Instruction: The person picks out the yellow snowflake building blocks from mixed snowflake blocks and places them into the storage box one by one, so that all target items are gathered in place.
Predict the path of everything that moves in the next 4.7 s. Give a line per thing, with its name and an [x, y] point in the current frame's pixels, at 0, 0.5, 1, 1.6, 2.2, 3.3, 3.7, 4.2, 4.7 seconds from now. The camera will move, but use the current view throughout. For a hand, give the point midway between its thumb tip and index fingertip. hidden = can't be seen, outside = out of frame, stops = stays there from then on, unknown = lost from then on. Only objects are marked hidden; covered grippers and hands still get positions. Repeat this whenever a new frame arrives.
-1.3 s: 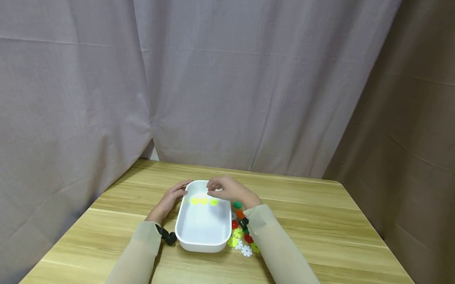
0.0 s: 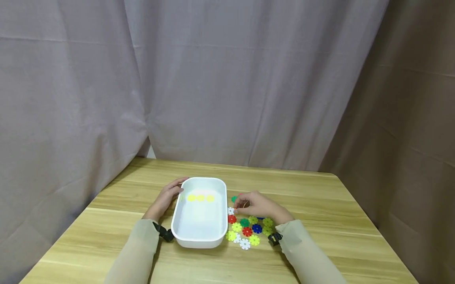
yellow snowflake block: [237, 227] [237, 227] [235, 226] [235, 225] [236, 223] [236, 208] [235, 204] [221, 199] [209, 192]
right hand: [242, 210] [244, 222] [244, 223] [244, 224] [245, 222] [245, 207] [244, 204] [230, 197] [219, 191]

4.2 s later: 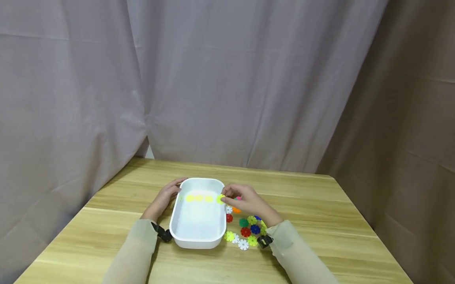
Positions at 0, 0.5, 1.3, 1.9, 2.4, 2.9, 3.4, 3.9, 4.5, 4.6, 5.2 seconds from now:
yellow snowflake block: [220, 200] [209, 192] [191, 190] [192, 195] [194, 205] [191, 203] [188, 206] stops
right hand: [230, 198] [218, 191] [200, 189] [201, 195] [203, 201] [201, 200] [200, 202] [198, 201] [197, 199] [197, 199] [199, 196]

